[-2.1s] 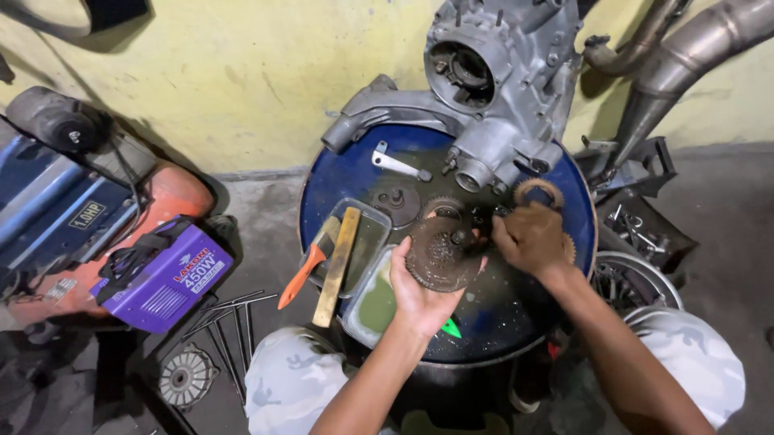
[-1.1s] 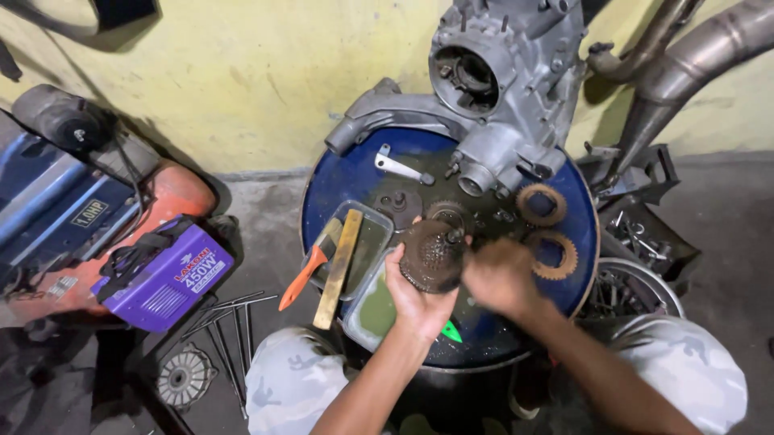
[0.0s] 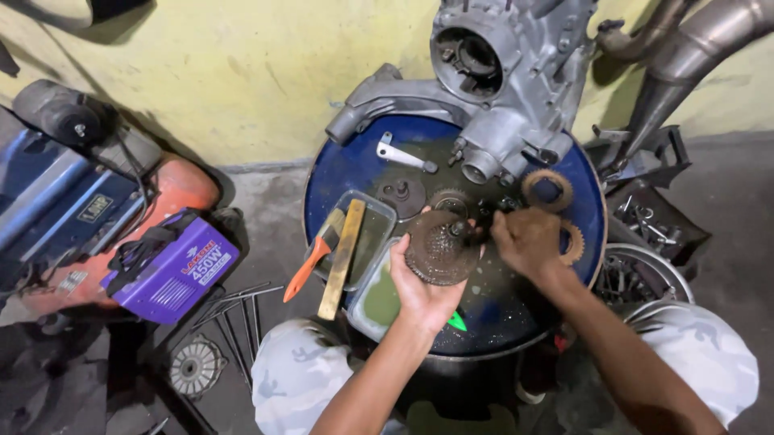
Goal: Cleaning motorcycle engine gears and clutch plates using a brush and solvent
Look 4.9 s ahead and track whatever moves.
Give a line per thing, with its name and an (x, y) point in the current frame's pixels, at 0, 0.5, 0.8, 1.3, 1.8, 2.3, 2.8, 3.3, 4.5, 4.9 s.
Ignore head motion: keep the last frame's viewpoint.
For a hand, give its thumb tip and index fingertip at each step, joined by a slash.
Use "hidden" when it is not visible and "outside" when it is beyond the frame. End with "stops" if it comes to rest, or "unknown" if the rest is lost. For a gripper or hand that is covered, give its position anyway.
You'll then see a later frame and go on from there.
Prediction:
brown metal gear cluster on shaft: (441, 247) (443, 248) (445, 249) (442, 251) (442, 247) (455, 254) (477, 274) (491, 285) (371, 223) (384, 225)
small black scrub brush: (481, 231) (475, 239) (478, 242) (475, 248) (482, 234) (495, 217) (494, 221) (492, 226) (420, 286) (423, 308)
green-handled paintbrush: (455, 319) (455, 319) (455, 319) (455, 319) (455, 319) (455, 319) (455, 319) (455, 319) (455, 319) (412, 294)
left hand: (400, 234)/(425, 208) (403, 236)/(424, 214) (407, 236)/(426, 214) (407, 238)/(430, 215) (401, 233)/(426, 209) (420, 234)/(452, 220) (432, 230)/(486, 231) (461, 240)/(502, 254) (313, 213)/(350, 190) (340, 218)/(364, 194)
right hand: (497, 215)/(509, 238) (478, 240)/(493, 253) (477, 239)/(493, 256) (473, 242)/(483, 260) (497, 217)/(510, 249) (512, 211)/(526, 241) (505, 208)/(526, 235) (494, 209)/(527, 235) (455, 306)/(431, 295) (449, 327)/(423, 306)

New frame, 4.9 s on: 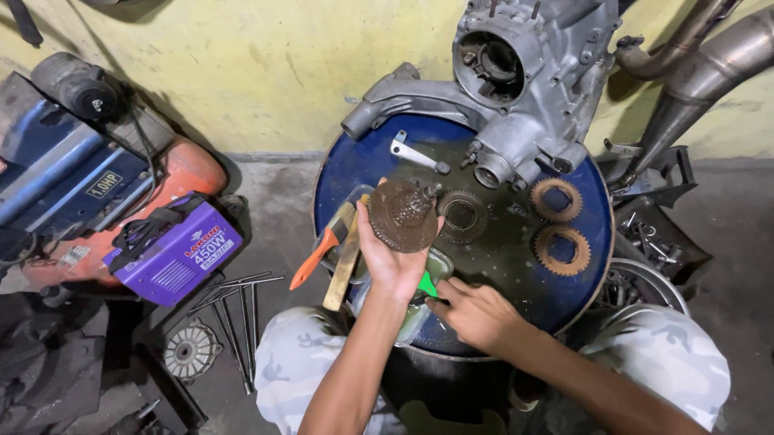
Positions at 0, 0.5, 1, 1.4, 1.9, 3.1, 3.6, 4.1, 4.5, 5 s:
brown metal gear cluster on shaft: (403, 214) (408, 220) (416, 220) (413, 223) (426, 227) (445, 237) (460, 240) (482, 259) (485, 255) (484, 248)
small black scrub brush: (433, 300) (446, 249) (441, 253) (435, 248) (473, 236) (499, 221) (505, 213) (501, 219) (497, 221) (495, 238)
green-handled paintbrush: (427, 284) (463, 281) stops
left hand: (360, 204)/(385, 182) (364, 210)/(382, 189) (374, 210)/(386, 187) (370, 210)/(388, 189) (378, 214)/(404, 192) (399, 218)/(431, 199) (431, 216)/(459, 197) (475, 228)/(489, 213) (485, 229)/(491, 208) (491, 231)/(496, 208)
right hand: (457, 320)/(433, 298) (473, 270)/(459, 255) (465, 277)/(450, 266) (463, 259)/(451, 260) (489, 233)/(485, 237) (513, 227)/(521, 234) (522, 217)/(540, 245) (512, 208)/(528, 231) (509, 215)/(524, 227) (501, 230)/(515, 239)

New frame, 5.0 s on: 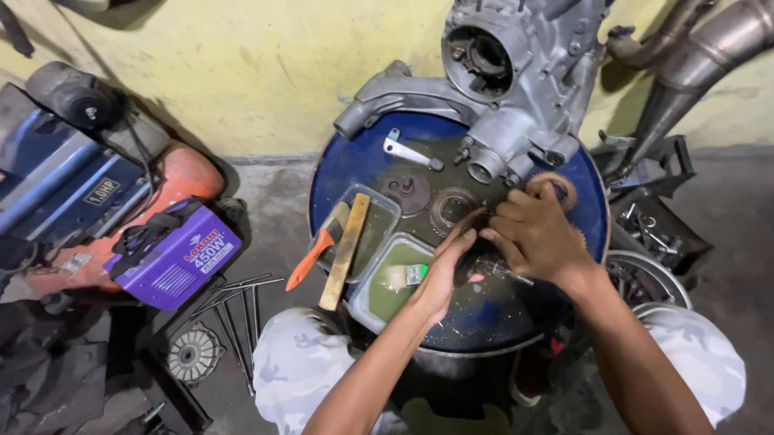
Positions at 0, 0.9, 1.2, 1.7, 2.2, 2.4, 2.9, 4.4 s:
brown metal gear cluster on shaft: (470, 247) (473, 254) (472, 257) (449, 232) (422, 227) (407, 224) (410, 225) (462, 235)
small black scrub brush: (480, 236) (497, 205) (494, 207) (482, 229) (428, 248) (450, 245) (464, 236) (515, 231)
left hand: (476, 229)/(483, 206) (461, 228)/(474, 202) (463, 234)/(476, 206) (438, 215)/(435, 183) (389, 214)/(391, 191) (370, 211)/(377, 187) (368, 214)/(384, 191) (448, 215)/(446, 226)
right hand: (485, 228)/(501, 236) (512, 188)/(517, 214) (507, 192)/(512, 218) (498, 220)/(508, 218) (449, 255)/(444, 266) (468, 258)/(473, 271) (476, 243)/(484, 260) (485, 228)/(519, 239)

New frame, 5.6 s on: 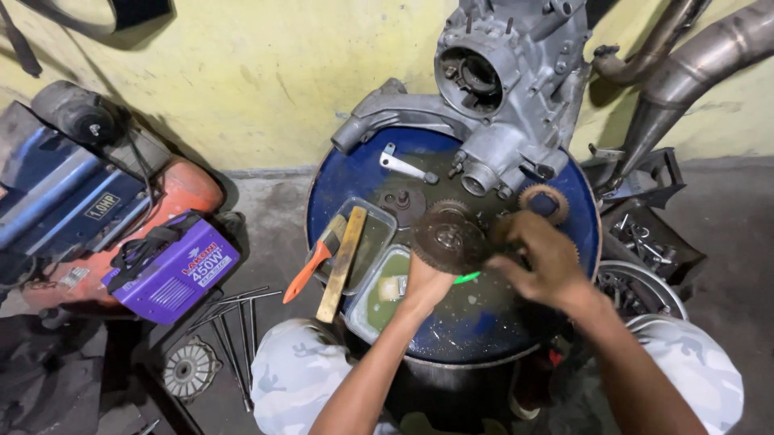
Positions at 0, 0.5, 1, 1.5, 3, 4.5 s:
brown metal gear cluster on shaft: (450, 242) (458, 251) (478, 269) (475, 275) (450, 244) (445, 251)
small black scrub brush: (490, 250) (481, 252) (490, 216) (485, 241) (475, 248) (500, 223)
left hand: (469, 254)/(467, 249) (472, 262)/(464, 257) (482, 267)/(472, 266) (478, 266)/(472, 267) (463, 248)/(460, 246) (455, 237)/(453, 243)
right hand: (484, 259)/(507, 245) (504, 246)/(513, 256) (507, 209)/(516, 229) (502, 222)/(506, 236) (499, 241)/(511, 271) (520, 221)/(537, 255)

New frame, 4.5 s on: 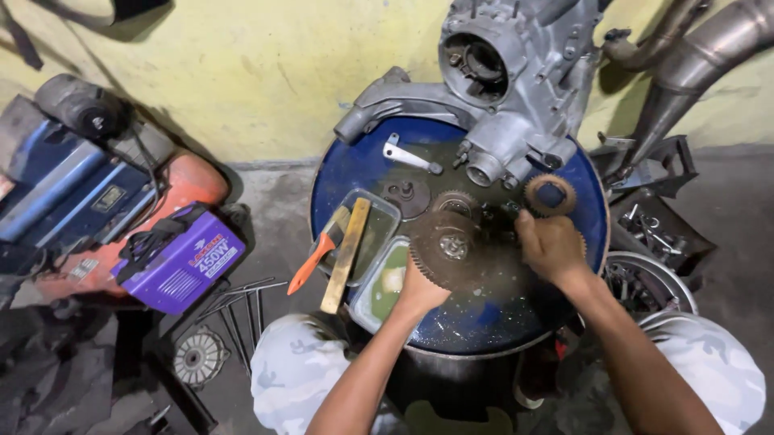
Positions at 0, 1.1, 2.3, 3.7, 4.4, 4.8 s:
brown metal gear cluster on shaft: (449, 249) (458, 257) (441, 237) (479, 274) (488, 280) (485, 276)
small black scrub brush: (505, 221) (501, 221) (494, 228) (489, 237) (500, 218) (486, 233)
left hand: (459, 235)/(457, 241) (463, 234)/(461, 237) (453, 229)/(449, 231) (487, 265)/(473, 272) (492, 288)/(468, 281) (488, 288)/(470, 279)
right hand: (526, 218)/(543, 254) (521, 214)/(534, 237) (510, 226)/(527, 258) (503, 224)/(520, 264) (506, 208)/(512, 228) (495, 222)/(501, 244)

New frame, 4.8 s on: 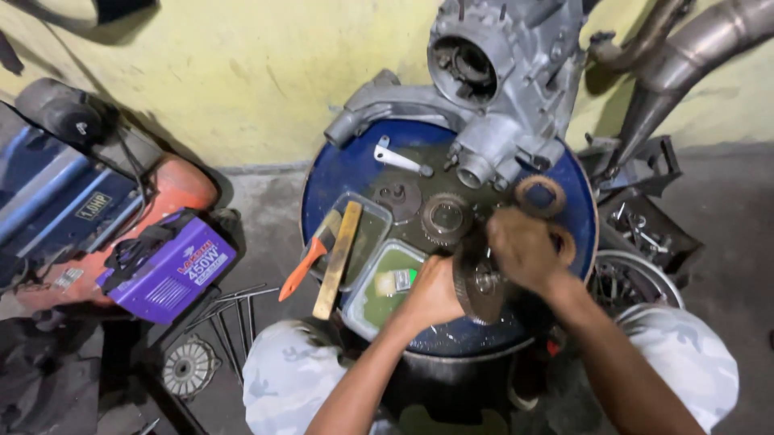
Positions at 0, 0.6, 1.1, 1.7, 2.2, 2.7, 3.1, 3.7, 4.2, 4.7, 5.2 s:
brown metal gear cluster on shaft: (480, 280) (444, 249) (431, 237) (435, 237) (431, 240) (432, 241) (432, 239) (445, 242) (445, 242) (428, 244) (421, 236)
small black scrub brush: (481, 238) (486, 232) (469, 254) (482, 258) (499, 222) (493, 230) (497, 237) (491, 254) (502, 224) (516, 210) (485, 243)
left hand: (483, 293)/(466, 284) (462, 267)/(463, 250) (452, 255)/(447, 266) (459, 260)/(448, 265) (459, 267)/(446, 273) (461, 265)/(442, 272) (459, 267)/(455, 255) (471, 270)/(471, 257) (464, 268)/(463, 270) (455, 273)/(440, 272) (443, 264)/(424, 240)
right hand: (490, 227)/(496, 249) (499, 220)/(515, 259) (487, 247)/(499, 277) (505, 236)/(503, 263) (520, 209)/(519, 244) (513, 219)/(513, 254) (518, 224)/(515, 264) (520, 239)/(517, 265) (528, 213)/(524, 250) (528, 204)/(536, 237) (494, 259)/(502, 266)

